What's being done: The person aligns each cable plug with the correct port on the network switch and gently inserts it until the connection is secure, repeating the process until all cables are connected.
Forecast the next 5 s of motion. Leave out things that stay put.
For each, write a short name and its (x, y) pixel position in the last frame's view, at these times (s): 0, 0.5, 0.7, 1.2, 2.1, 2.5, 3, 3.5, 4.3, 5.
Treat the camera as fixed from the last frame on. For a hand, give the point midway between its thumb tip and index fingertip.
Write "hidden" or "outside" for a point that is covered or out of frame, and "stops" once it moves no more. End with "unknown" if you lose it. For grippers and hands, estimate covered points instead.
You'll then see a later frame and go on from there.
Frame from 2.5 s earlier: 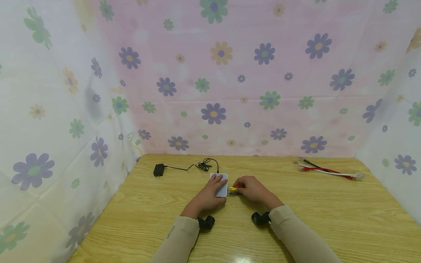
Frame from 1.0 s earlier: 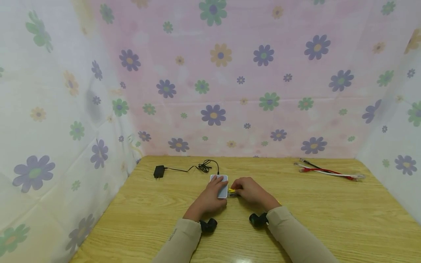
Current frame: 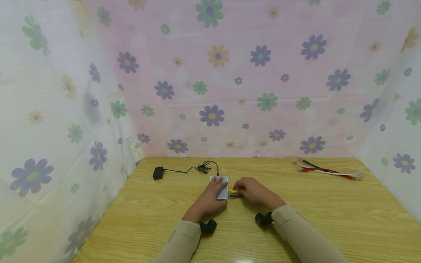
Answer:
yellow ethernet cable: (234, 191) (255, 194) stops
right hand: (231, 190) (240, 187) (245, 186) (255, 182) (275, 173) (284, 169) (295, 167) (299, 173) (303, 169) (299, 163)

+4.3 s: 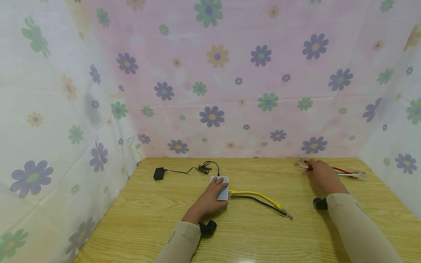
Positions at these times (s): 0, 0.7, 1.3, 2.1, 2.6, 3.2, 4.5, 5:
red ethernet cable: (334, 168) (333, 165) (326, 171) (310, 182) (298, 182) (289, 184) (270, 186) (267, 187)
right hand: (304, 170) (301, 164) (290, 167) (272, 171) (263, 172) (255, 173) (238, 184) (234, 187)

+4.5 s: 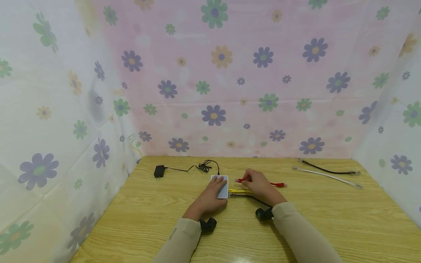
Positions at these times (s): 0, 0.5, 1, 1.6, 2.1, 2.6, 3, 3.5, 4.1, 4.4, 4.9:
red ethernet cable: (270, 183) (267, 185) (264, 186) (264, 186) (264, 187) (264, 187) (264, 186) (265, 185) (233, 187) (255, 188) (255, 188)
right hand: (238, 182) (234, 185) (232, 186) (232, 187) (232, 187) (232, 187) (231, 187) (230, 187) (231, 187) (235, 187) (247, 182)

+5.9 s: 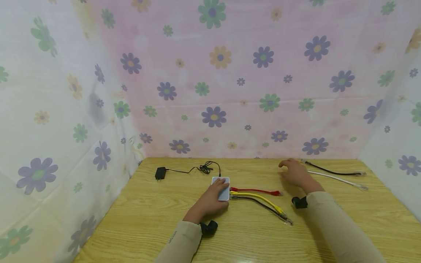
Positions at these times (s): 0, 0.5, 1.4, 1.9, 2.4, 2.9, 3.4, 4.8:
white ethernet cable: (332, 177) (332, 177) (333, 177) (331, 177) (322, 179) (312, 182) (303, 184) (284, 183)
right hand: (275, 170) (285, 167) (298, 169) (296, 173) (287, 173) (275, 173) (265, 176) (246, 178)

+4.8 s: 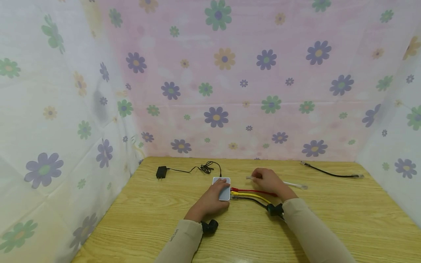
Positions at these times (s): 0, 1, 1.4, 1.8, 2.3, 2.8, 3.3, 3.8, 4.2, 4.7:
white ethernet cable: (285, 183) (277, 185) (274, 185) (272, 186) stops
right hand: (247, 178) (239, 183) (236, 184) (233, 185) (233, 185) stops

